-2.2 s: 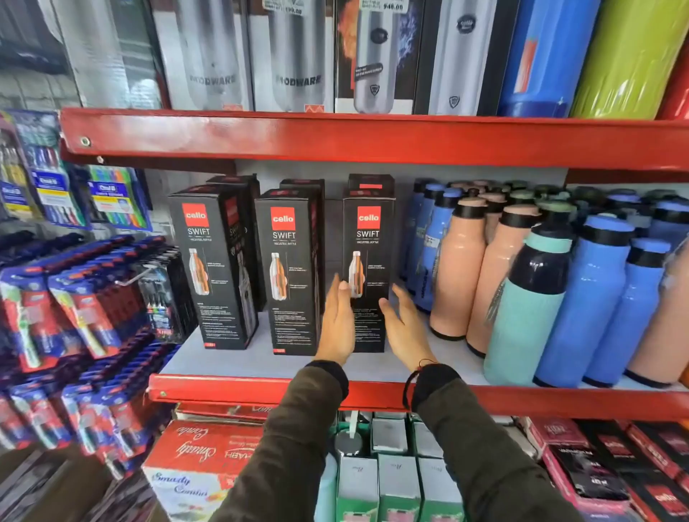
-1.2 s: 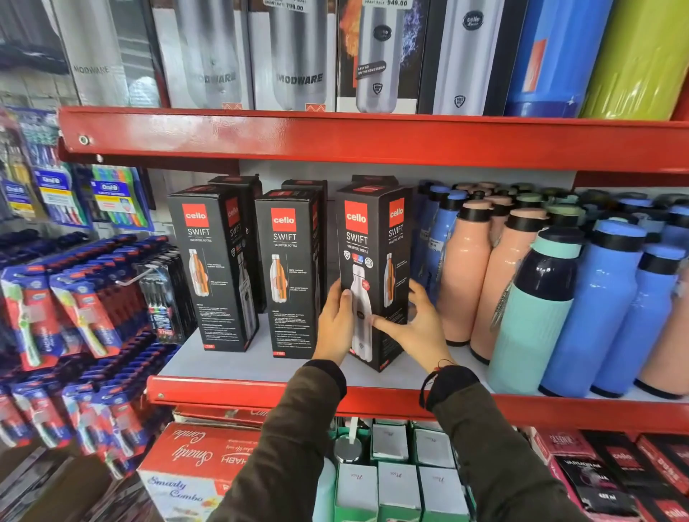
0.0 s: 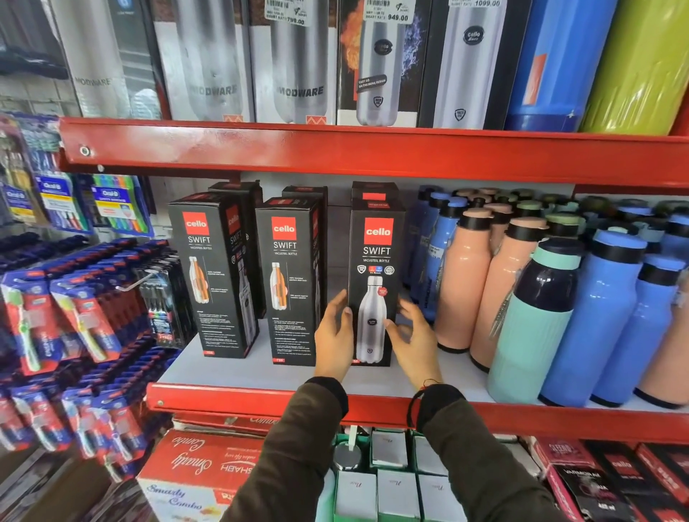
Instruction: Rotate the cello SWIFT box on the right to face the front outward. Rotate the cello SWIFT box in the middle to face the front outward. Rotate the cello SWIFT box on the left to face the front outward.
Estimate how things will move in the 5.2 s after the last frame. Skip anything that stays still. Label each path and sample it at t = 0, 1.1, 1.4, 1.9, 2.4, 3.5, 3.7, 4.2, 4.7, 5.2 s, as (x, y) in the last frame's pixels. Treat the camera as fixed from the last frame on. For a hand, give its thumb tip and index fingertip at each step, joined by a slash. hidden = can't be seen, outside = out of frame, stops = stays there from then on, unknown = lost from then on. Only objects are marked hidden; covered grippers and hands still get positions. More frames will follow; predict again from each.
black cello SWIFT bottle box: (291, 282) (289, 272) (293, 268) (287, 272) stops
left hand: (348, 310)/(347, 292) (243, 301)/(269, 296) (239, 304)/(265, 296) (263, 311)/(266, 297) (269, 315)/(270, 303) (184, 305)/(176, 283) (187, 307)/(189, 291) (156, 298)/(183, 287) (175, 303)/(181, 284) (184, 311)/(195, 298)
right hand: (385, 323)/(395, 299) (275, 322)/(301, 289) (270, 317)/(313, 286) (293, 320)/(316, 276) (308, 321)/(317, 286) (235, 318)/(245, 294) (234, 322)/(246, 298) (181, 317)/(224, 289) (194, 319)/(237, 276) (218, 319)/(233, 289)

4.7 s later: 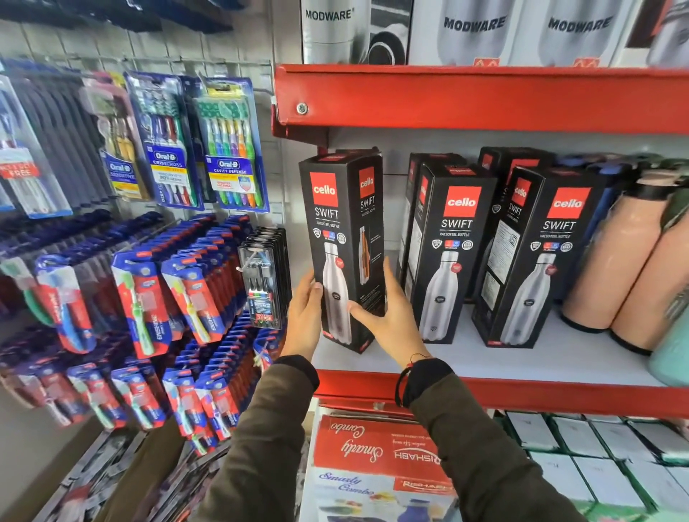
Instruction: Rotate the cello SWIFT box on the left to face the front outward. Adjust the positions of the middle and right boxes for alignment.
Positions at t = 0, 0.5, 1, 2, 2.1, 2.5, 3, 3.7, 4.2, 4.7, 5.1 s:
black cello SWIFT bottle box: (448, 254) (448, 254) (448, 254) (448, 254) (448, 254) (448, 254) (448, 254) (481, 274) (517, 292) (674, 303) (674, 303)
black cello SWIFT bottle box: (344, 251) (346, 253) (356, 253) (354, 273) stops
left hand: (317, 285)/(317, 264) (325, 294)/(329, 279) (332, 294)/(333, 280) (326, 324)/(323, 307) (326, 325)/(325, 310) (362, 349)/(347, 331) (415, 289)/(398, 276) (422, 312)/(419, 302) (426, 323)/(419, 317) (521, 350)/(521, 341) (524, 299)/(493, 281)
right hand: (347, 303)/(384, 256) (366, 302)/(376, 269) (378, 298)/(383, 276) (380, 329)/(382, 306) (380, 329)/(382, 308) (442, 327)/(443, 310) (463, 286)/(471, 273) (475, 311)/(472, 297) (482, 326)/(477, 308) (576, 319)/(564, 310) (559, 298)/(557, 285)

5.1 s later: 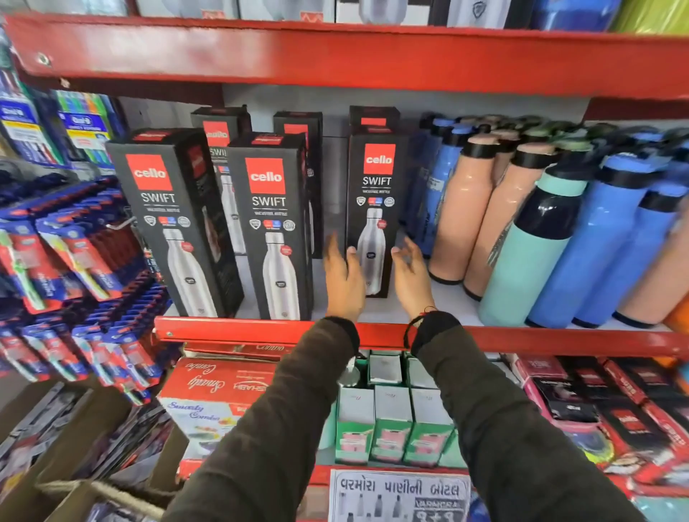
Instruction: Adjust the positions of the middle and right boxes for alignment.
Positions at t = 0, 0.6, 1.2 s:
black cello SWIFT bottle box: (375, 214) (375, 221) (380, 237)
left hand: (350, 250)/(334, 235) (350, 251)/(344, 240) (352, 272)/(346, 256)
right hand: (393, 250)/(403, 239) (392, 255)/(395, 244) (399, 277)/(399, 263)

